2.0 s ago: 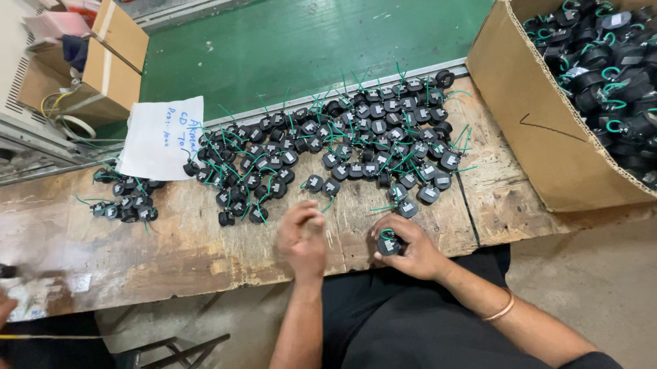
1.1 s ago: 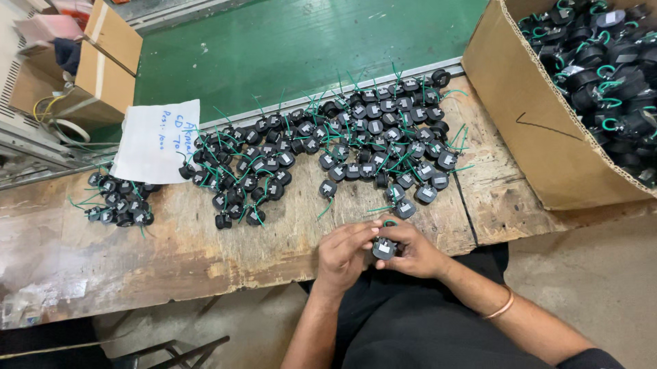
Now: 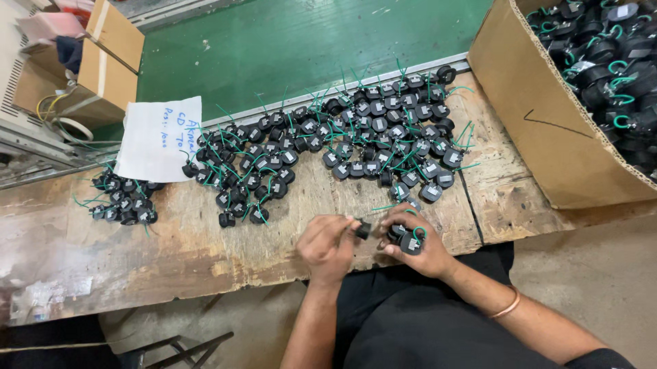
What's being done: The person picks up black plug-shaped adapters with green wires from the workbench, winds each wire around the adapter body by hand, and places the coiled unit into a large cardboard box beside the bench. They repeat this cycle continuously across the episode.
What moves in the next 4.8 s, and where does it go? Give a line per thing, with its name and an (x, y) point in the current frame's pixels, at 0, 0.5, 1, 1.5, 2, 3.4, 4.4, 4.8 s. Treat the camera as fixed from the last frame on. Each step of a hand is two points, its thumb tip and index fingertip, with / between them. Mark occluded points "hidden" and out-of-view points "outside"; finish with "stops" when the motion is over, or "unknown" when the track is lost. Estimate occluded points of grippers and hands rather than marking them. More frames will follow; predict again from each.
black adapter with green wire: (412, 243) (407, 252) (413, 245) (430, 226) stops
black adapter with green wire: (362, 230) (386, 247) (389, 244) (411, 217) stops
black adapter with green wire: (341, 170) (341, 170) (341, 170) (333, 189) (393, 234) hidden (388, 221) (386, 224)
black adapter with green wire: (356, 169) (356, 169) (356, 169) (356, 169) (356, 169) (391, 239) (396, 243) (393, 245)
left hand: (355, 221)/(349, 218) (381, 242)/(379, 233) (355, 205)/(350, 201) (334, 187)/(328, 182) (381, 225)/(383, 217) (392, 217)/(389, 210) (356, 203)/(349, 190) (336, 173)/(323, 166)
right hand: (384, 254)/(386, 231) (382, 262)/(381, 234) (387, 260)/(382, 237) (415, 236)/(396, 214) (402, 235)/(395, 213) (402, 242)/(393, 204) (406, 245)/(401, 211) (403, 241)/(392, 208)

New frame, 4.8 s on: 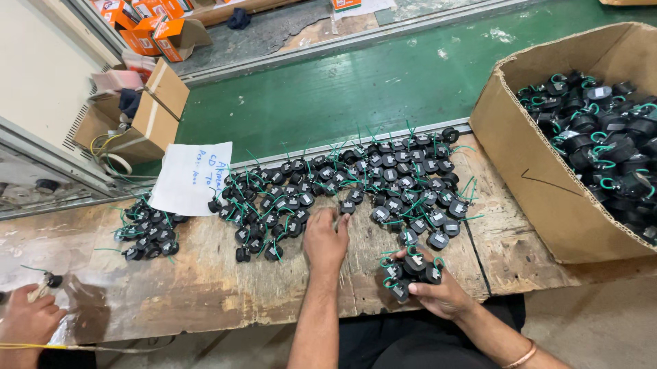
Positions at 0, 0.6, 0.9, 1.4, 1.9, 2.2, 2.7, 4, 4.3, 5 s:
black adapter with green wire: (415, 263) (403, 257) (400, 253) (400, 262) (407, 260) (425, 257) hidden hidden hidden hidden
black adapter with green wire: (394, 270) (385, 265) (382, 260) (391, 263) (399, 265) (405, 267) hidden hidden hidden hidden
black adapter with green wire: (400, 289) (393, 283) (388, 278) hidden hidden hidden hidden hidden hidden hidden
black adapter with green wire: (347, 207) (353, 233) (362, 262) (395, 283) (402, 286) (407, 288) hidden hidden hidden hidden
black adapter with green wire: (380, 214) (380, 214) (380, 214) (380, 214) (380, 214) (380, 214) (380, 214) (392, 274) (404, 283) (398, 297)
left hand: (347, 218)/(335, 211) (348, 223)/(332, 199) (358, 252)/(352, 239) (390, 281)/(390, 270) (402, 278)/(398, 270) (352, 251)/(347, 239) (374, 247)/(366, 213) (407, 270)/(401, 261) (399, 288)/(398, 275) (403, 289)/(386, 282)
right hand: (410, 290)/(400, 255) (406, 280)/(392, 247) (409, 282)/(394, 242) (398, 287)/(389, 250) (403, 293)/(394, 250) (430, 286)/(417, 239) outside (392, 289)/(389, 260) (393, 296)/(384, 273) (393, 308)/(389, 288)

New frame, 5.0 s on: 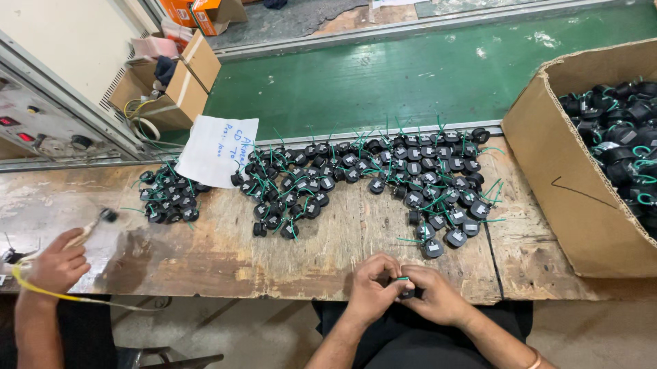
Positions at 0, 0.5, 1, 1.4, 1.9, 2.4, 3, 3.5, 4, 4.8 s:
black adapter with green wire: hidden hidden hidden (319, 224) (399, 283) (391, 287) (401, 280) (410, 270) (408, 271) (398, 279)
black adapter with green wire: hidden hidden (364, 230) (347, 249) (347, 249) (347, 249) (340, 253) (319, 252) (332, 262) (358, 283)
black adapter with green wire: hidden hidden (374, 217) (366, 229) stops
left hand: (411, 283)/(394, 275) (282, 210)/(255, 196) (378, 228)/(358, 205) (322, 226)/(322, 216) (390, 277)/(396, 269) (382, 284)/(381, 281) (343, 255)/(346, 244) (328, 252)/(319, 228) (345, 274)/(343, 258) (355, 268)/(360, 267)
right hand: (398, 301)/(397, 281) (398, 292)/(387, 279) (389, 298)/(381, 287) (391, 291)/(384, 272) (386, 295)/(385, 268) (384, 296)/(387, 279) (391, 286)/(381, 275) (395, 277)/(390, 268) (391, 281)/(389, 270) (394, 305)/(382, 269)

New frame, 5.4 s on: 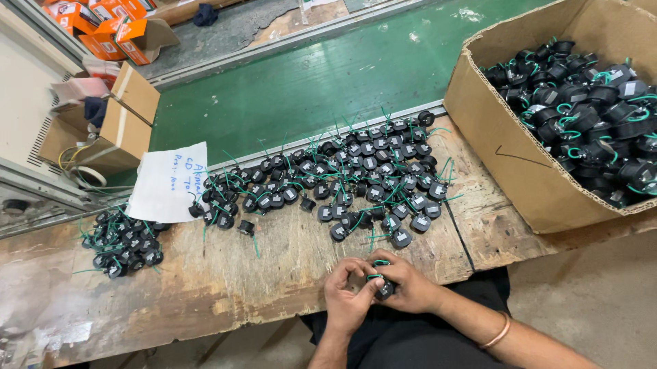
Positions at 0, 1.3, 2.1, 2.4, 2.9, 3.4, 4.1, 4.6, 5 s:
black adapter with green wire: (383, 288) (398, 272) (391, 276) (393, 281) (393, 283) (399, 291) (399, 303) (399, 299) (401, 292)
black adapter with green wire: (339, 232) (308, 255) (369, 282) (374, 282) (375, 285) (381, 301) (385, 319) (383, 312) (384, 304)
left hand: (383, 279)/(367, 275) (294, 254)/(280, 242) (365, 267)/(367, 267) (370, 254)/(370, 254) (374, 273)/(361, 271) (370, 277)/(375, 265) stops
right hand: (372, 300)/(368, 279) (374, 288)/(377, 272) (373, 287)/(369, 262) (375, 298)/(371, 267) (376, 302)/(370, 275) (391, 319)/(376, 297) (399, 334)/(377, 315) (396, 329)/(378, 310) (394, 320)/(377, 296)

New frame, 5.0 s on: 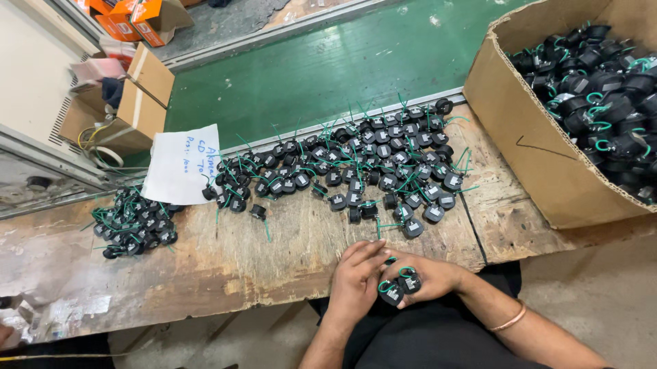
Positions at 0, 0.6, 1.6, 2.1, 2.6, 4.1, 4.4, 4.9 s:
black adapter with green wire: (410, 282) (648, 56) hidden hidden hidden hidden hidden hidden
black adapter with green wire: (392, 293) (621, 40) hidden hidden hidden hidden hidden hidden
black adapter with green wire: (319, 191) (319, 191) (389, 262) (390, 263) (393, 253) hidden hidden hidden
black adapter with green wire: (338, 202) (338, 202) (338, 202) (338, 202) (337, 242) hidden hidden hidden
black adapter with green wire: (355, 215) (355, 215) (355, 215) (355, 215) (355, 215) (383, 263) (386, 263) (406, 264)
black adapter with green wire: (370, 210) (370, 210) (370, 210) (370, 210) (370, 210) (370, 210) (370, 210) (367, 229)
left hand: (379, 270)/(384, 252) (337, 219)/(319, 196) (381, 261)/(379, 254) (312, 226)/(306, 222) (330, 234)/(326, 224) (375, 251)/(374, 246) (377, 272)/(370, 261) (363, 230)/(378, 212)
right hand: (401, 308)/(385, 284) (593, 66)/(623, 43) (384, 275)/(378, 262) (384, 278)/(377, 264) (383, 271)/(375, 232) (383, 284)/(375, 253) (384, 286)/(376, 258) (382, 282)/(393, 262)

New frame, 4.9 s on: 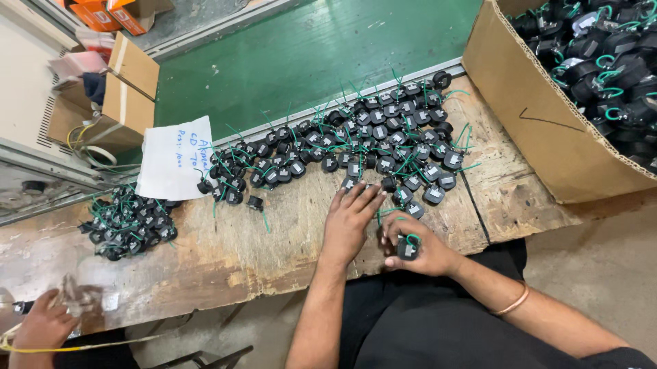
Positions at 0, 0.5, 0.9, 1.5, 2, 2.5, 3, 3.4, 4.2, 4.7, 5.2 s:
black adapter with green wire: (408, 247) (408, 242) (410, 247) (423, 229) (425, 225) (418, 232) (419, 238) (420, 233) (419, 231) (419, 238) (416, 249)
black adapter with green wire: (366, 213) (364, 233) (385, 246) (403, 229) (409, 226) (398, 225) (400, 230) (401, 225) (402, 219) (408, 220) (409, 231)
black adapter with green wire: (349, 183) (349, 183) (349, 183) (350, 190) (356, 245) (384, 242) (385, 244) (384, 239) (383, 232) (381, 228) (387, 229)
black adapter with green wire: (354, 169) (354, 169) (354, 169) (354, 169) (354, 169) (354, 169) (354, 169) (368, 195) (400, 253) (390, 247) (391, 246)
left hand: (364, 214)/(378, 195) (359, 226)/(360, 221) (374, 242)/(374, 236) (354, 207)/(358, 196) (350, 235)/(347, 227) (367, 243)/(367, 236) (384, 233)/(372, 230) (375, 200)/(358, 164) (396, 235)/(388, 226) (379, 253)/(375, 247) (383, 240)/(376, 241)
right hand: (385, 265)/(396, 245) (386, 253)/(383, 223) (388, 262)/(383, 237) (408, 243)/(389, 223) (420, 232)/(396, 220) (399, 243)/(385, 217) (394, 249)/(386, 222) (399, 242)/(385, 218) (400, 237)/(384, 216) (400, 249)/(394, 215) (390, 257)/(396, 215)

